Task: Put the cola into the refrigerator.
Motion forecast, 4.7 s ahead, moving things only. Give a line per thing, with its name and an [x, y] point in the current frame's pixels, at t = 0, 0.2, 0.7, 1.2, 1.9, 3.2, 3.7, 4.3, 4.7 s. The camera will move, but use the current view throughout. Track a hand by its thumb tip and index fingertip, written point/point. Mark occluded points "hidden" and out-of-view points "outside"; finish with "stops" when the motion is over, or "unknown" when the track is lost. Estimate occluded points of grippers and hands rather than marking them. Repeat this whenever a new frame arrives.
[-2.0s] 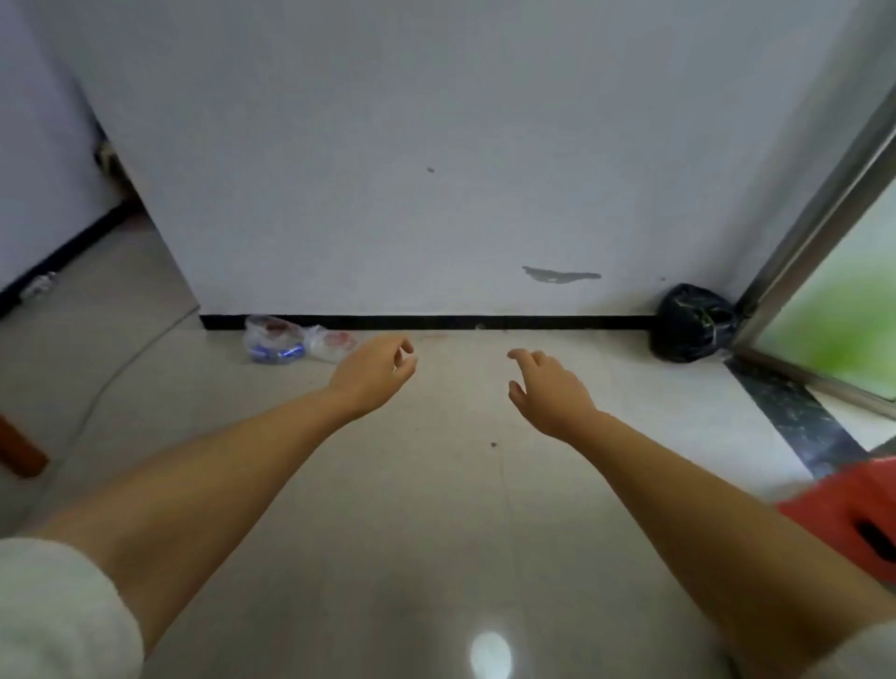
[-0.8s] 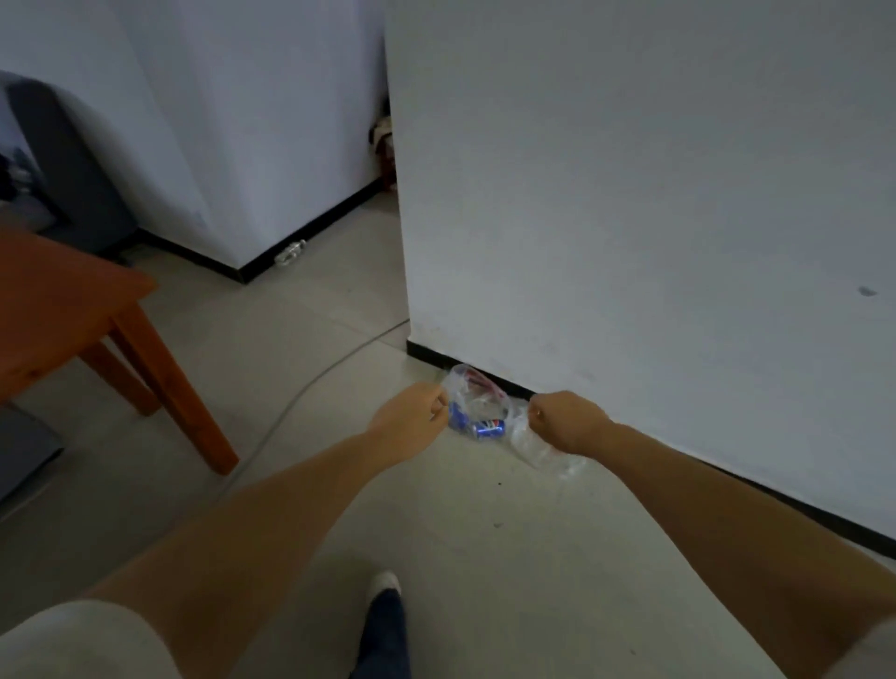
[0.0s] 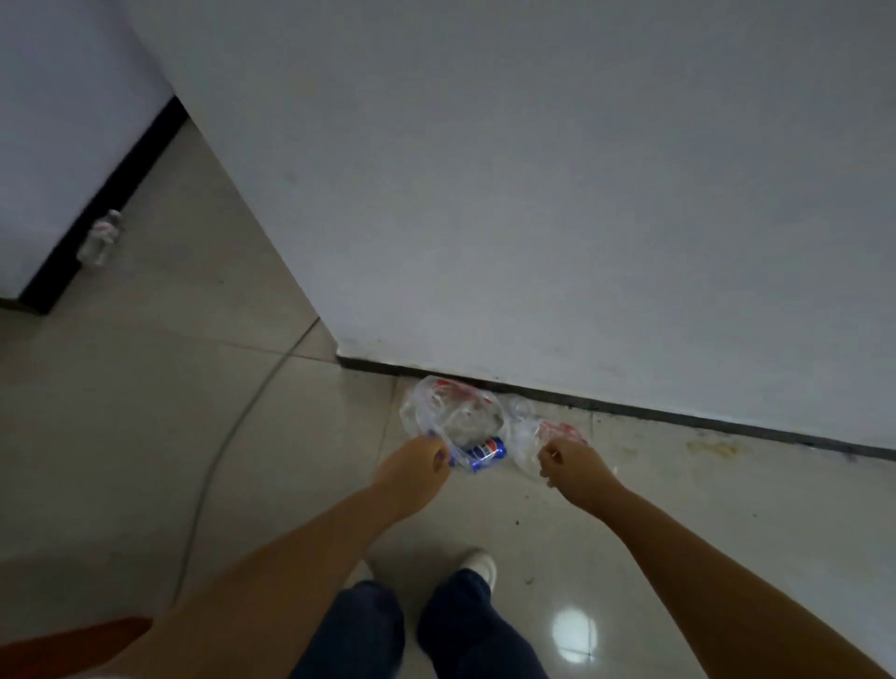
blue Pepsi can: [451, 452] [451, 452] [451, 452] [444, 454] [453, 424] [689, 369] hidden hidden hidden
blue Pepsi can: [484, 452] [484, 452] [482, 452] [483, 453] [478, 435] [811, 549] hidden hidden hidden
left hand: [443, 458]/[442, 465] [436, 440]/[436, 446] [458, 427]/[459, 430] [438, 462]/[450, 442] [461, 430]/[460, 420] [729, 396]/[718, 325] unknown
right hand: [543, 454]/[542, 469] [499, 444]/[494, 453] [481, 441]/[485, 440] [473, 439]/[501, 446] [462, 429]/[481, 428] [771, 528]/[879, 529] unknown

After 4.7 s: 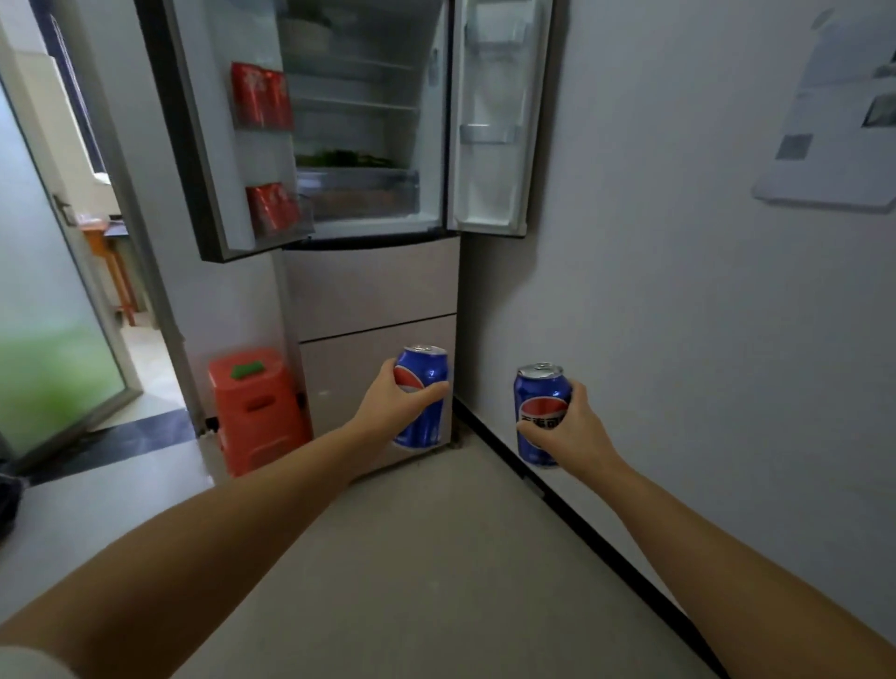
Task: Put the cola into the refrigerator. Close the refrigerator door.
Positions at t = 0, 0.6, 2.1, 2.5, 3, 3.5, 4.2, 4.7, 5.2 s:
blue Pepsi can: [419, 396] [458, 253] [476, 117] stops
blue Pepsi can: [542, 414] [524, 258] [503, 119] [500, 120] stops
refrigerator door with red cans in its racks: [231, 119] [231, 119] [231, 119] [231, 119] [231, 119] [231, 119] [264, 113] [351, 122] [358, 132]
left hand: [444, 385]/[416, 365] [472, 246]/[453, 238] [485, 116]/[472, 104] [481, 120]/[466, 108] [436, 150]/[434, 145] [324, 213]/[322, 213] [273, 186]/[237, 156] [346, 185]/[352, 164] [381, 175]/[382, 146]
right hand: [518, 428]/[550, 381] [510, 258]/[528, 236] [486, 118]/[509, 93] [488, 122]/[507, 101] [454, 159]/[453, 145] [339, 222]/[329, 212] [295, 206]/[301, 218] [371, 191]/[367, 178] [370, 202]/[383, 177]

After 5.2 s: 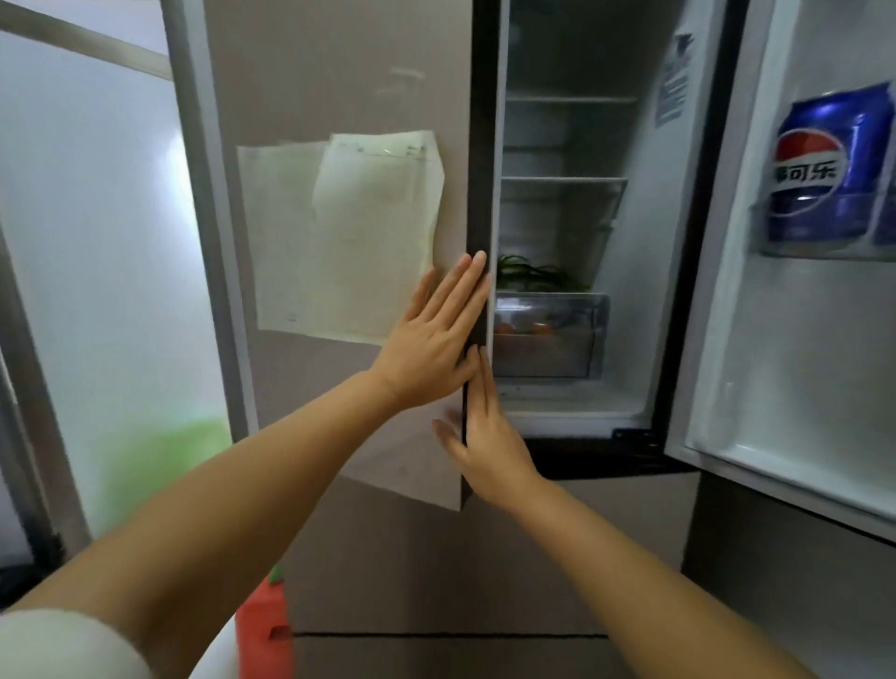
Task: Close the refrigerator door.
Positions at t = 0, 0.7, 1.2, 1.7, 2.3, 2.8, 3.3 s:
refrigerator door with red cans in its racks: [350, 238] [365, 239] [390, 225] stops
refrigerator door with clear racks: [798, 259] [798, 259] [798, 259] outside [830, 226] [640, 222] [624, 227]
left hand: [477, 339]/[484, 269] [494, 315]/[502, 264] outside outside [711, 263]/[729, 191] [533, 356]/[548, 320] [513, 348]/[534, 307]
right hand: [431, 411]/[480, 346] [474, 390]/[486, 341] outside/[880, 447] outside [744, 483]/[870, 396] [557, 402]/[562, 353] [542, 405]/[545, 345]

